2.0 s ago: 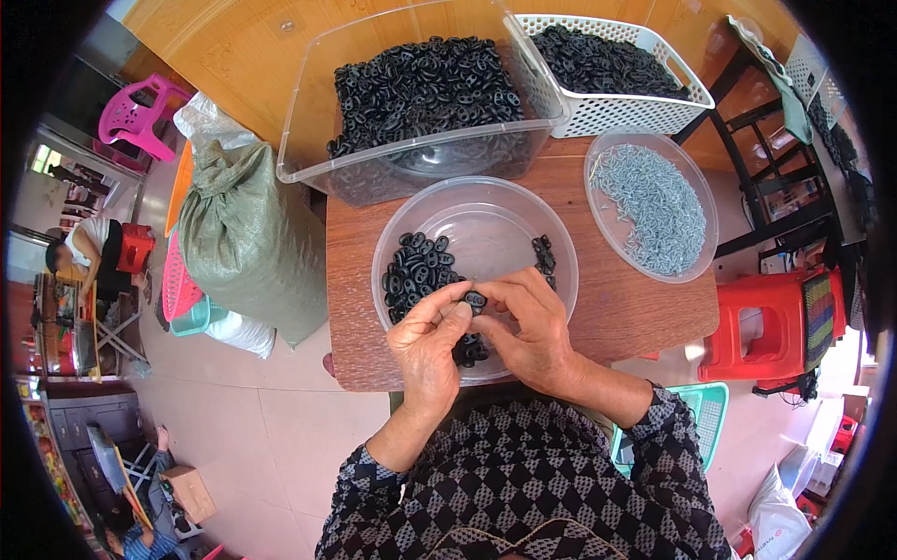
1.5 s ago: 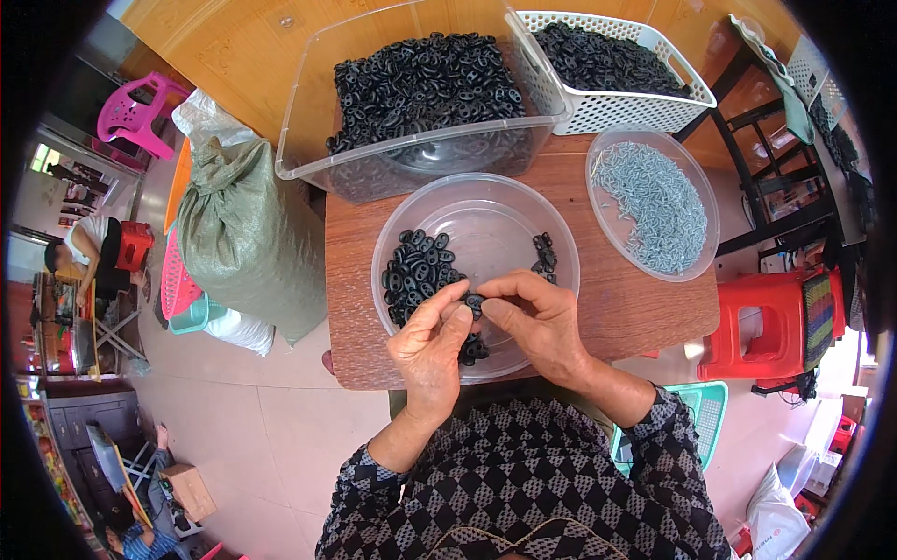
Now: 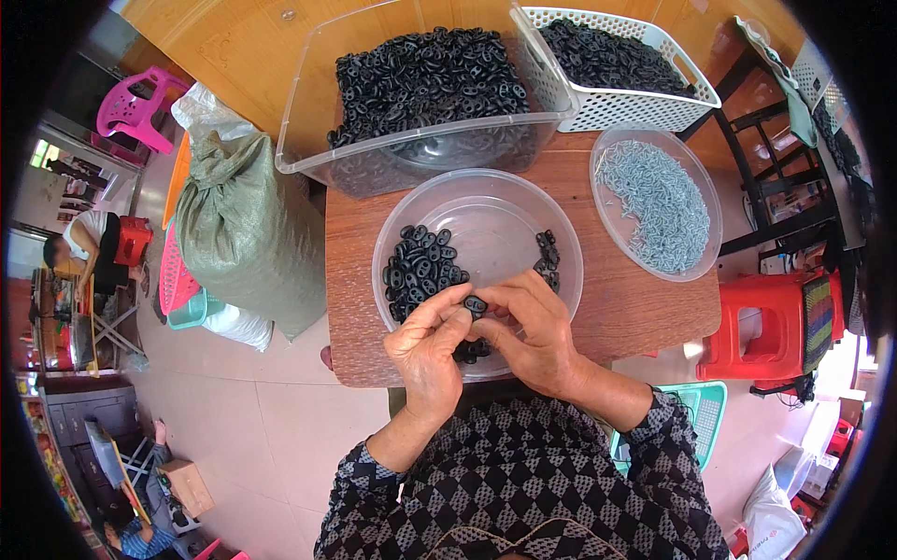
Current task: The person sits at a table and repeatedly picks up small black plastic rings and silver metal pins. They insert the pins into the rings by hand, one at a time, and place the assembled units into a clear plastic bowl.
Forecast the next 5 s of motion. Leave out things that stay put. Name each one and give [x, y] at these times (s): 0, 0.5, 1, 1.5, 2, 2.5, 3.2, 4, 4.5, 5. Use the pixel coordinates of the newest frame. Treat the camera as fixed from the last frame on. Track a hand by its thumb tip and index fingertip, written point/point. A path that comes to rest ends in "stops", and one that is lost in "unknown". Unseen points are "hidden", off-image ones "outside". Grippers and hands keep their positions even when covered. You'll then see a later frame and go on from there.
black plastic oval ring assembly: [475, 305] [478, 304] [483, 302] [482, 305] [479, 305] [480, 306] [480, 315] [525, 252] hidden hidden
left hand: [465, 309]/[464, 285] [469, 311]/[469, 287] [476, 314]/[475, 283] [482, 315]/[475, 285] [476, 313]/[470, 286] [482, 321]/[469, 283] [472, 324]/[471, 302] [485, 319]/[482, 291] [419, 302]/[414, 284] [435, 312]/[427, 296]
right hand: [482, 328]/[487, 296] [490, 321]/[490, 295] [490, 320]/[492, 292] [488, 320]/[491, 292] [485, 321]/[490, 290] [485, 322]/[493, 290] [485, 328]/[491, 301] [541, 261]/[543, 241] [618, 141]/[617, 120] [529, 288]/[528, 281]

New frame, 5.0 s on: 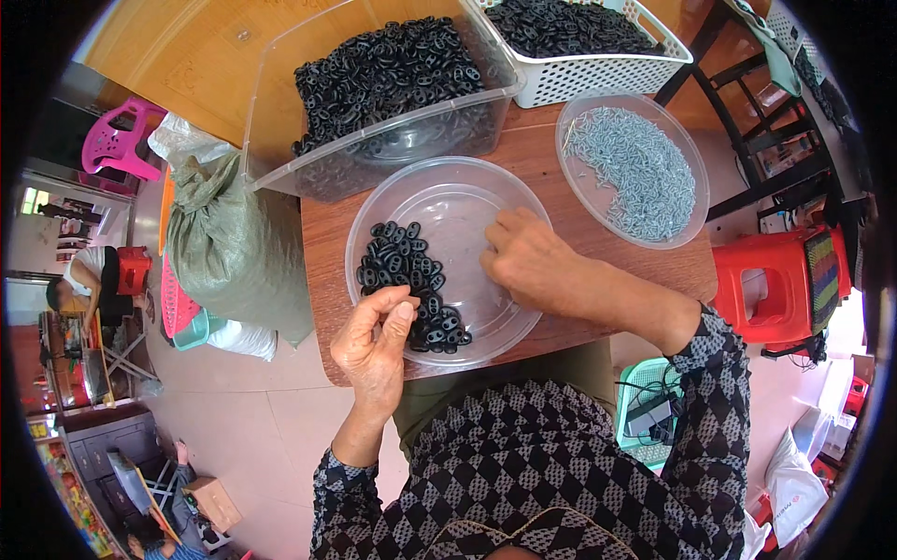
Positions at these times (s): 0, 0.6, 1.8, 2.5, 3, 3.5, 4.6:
black plastic oval ring: hidden hidden [464, 300] [464, 300] [444, 292] [402, 296] [424, 292]
left hand: [408, 306]/[401, 291] [446, 301]/[438, 282] [464, 299]/[463, 293] [465, 299]/[462, 293] [442, 292]/[443, 284] [401, 296]/[400, 289] [422, 293]/[423, 286]
right hand: [506, 272]/[505, 265] [477, 283]/[486, 276] [587, 179]/[583, 176] [588, 182]/[589, 183] [520, 226]/[528, 219] [504, 259]/[505, 253] [490, 251]/[494, 250]

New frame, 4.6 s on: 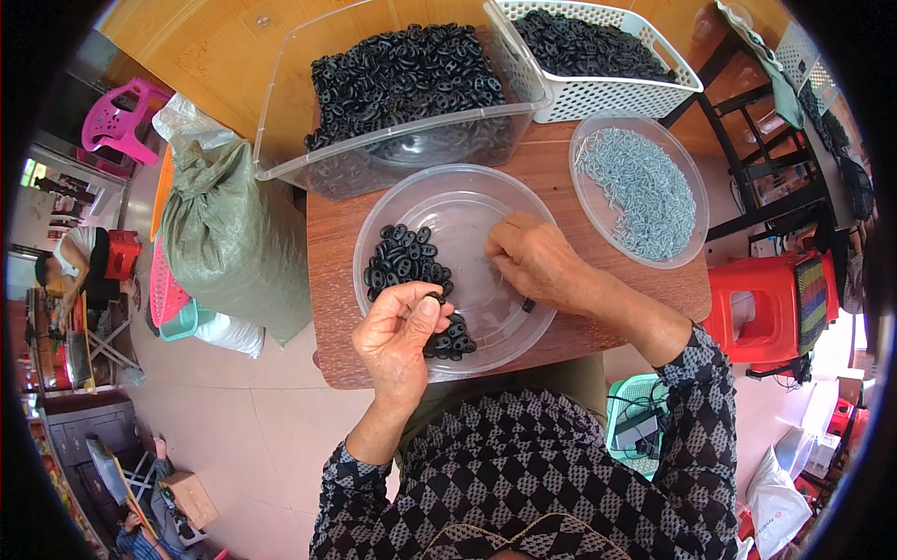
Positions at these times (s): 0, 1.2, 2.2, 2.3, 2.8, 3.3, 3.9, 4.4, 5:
black plastic oval ring: [435, 297] [431, 301] [431, 300] [431, 301] [446, 302] [461, 302] stops
left hand: [433, 297]/[433, 290] [430, 301]/[429, 292] [430, 300]/[430, 291] [431, 300]/[430, 291] [445, 303]/[445, 295] [459, 302]/[461, 297] stops
right hand: [499, 260]/[502, 259] [498, 327]/[491, 321] [504, 322]/[495, 314] [501, 323]/[494, 317] [490, 306]/[491, 299] [479, 300]/[475, 284] stops

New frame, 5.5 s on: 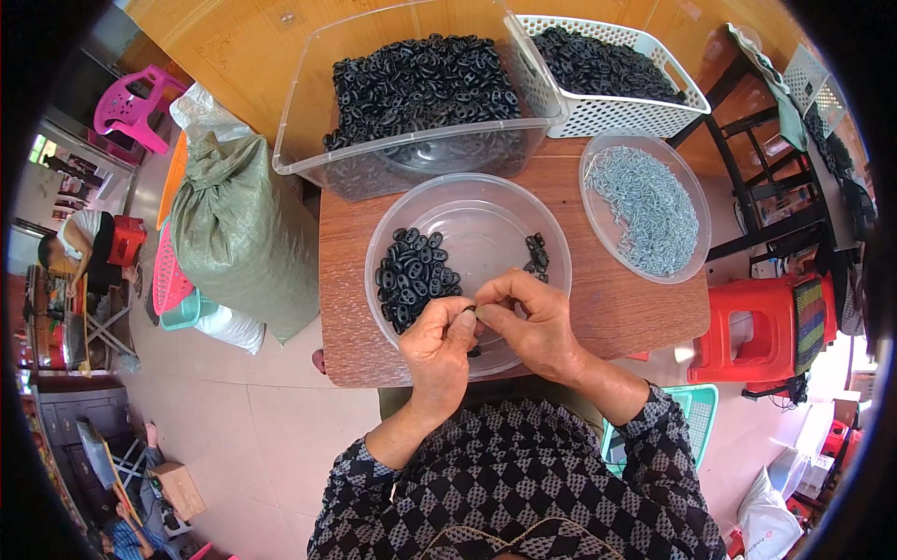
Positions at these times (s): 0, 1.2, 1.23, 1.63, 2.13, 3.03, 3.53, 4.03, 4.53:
black plastic oval ring: [469, 309] [445, 295] [443, 294] [415, 298] [425, 300] [449, 287] [448, 284] [451, 281] [453, 297]
left hand: [471, 312]/[475, 309] [446, 299]/[448, 289] [443, 298]/[443, 286] [415, 301]/[415, 283] [425, 303]/[427, 286] [447, 289]/[448, 282] [444, 284]/[446, 277] [444, 282]/[448, 277] [445, 299]/[450, 297]
right hand: [484, 309]/[482, 300] [468, 301]/[474, 299] [468, 302]/[473, 298] [478, 343]/[470, 334] [477, 347]/[470, 338] [480, 303]/[478, 288] [473, 311]/[468, 295] [469, 316]/[473, 299] [490, 294]/[478, 280]

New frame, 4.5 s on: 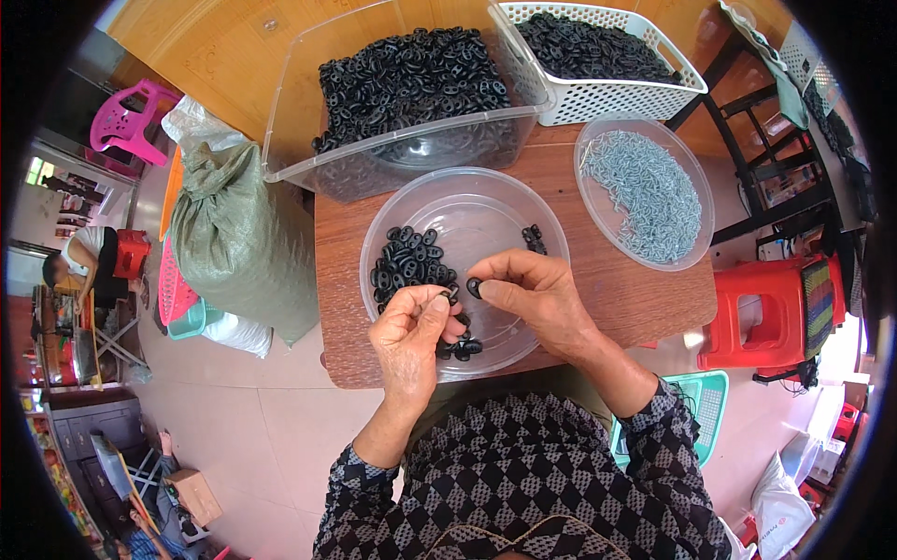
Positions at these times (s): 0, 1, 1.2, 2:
black plastic oval ring: [448, 295] [461, 302] [463, 303] [466, 297]
left hand: [441, 297]/[446, 295] [455, 302]/[460, 307] [455, 302]/[461, 307] [464, 304]/[462, 278]

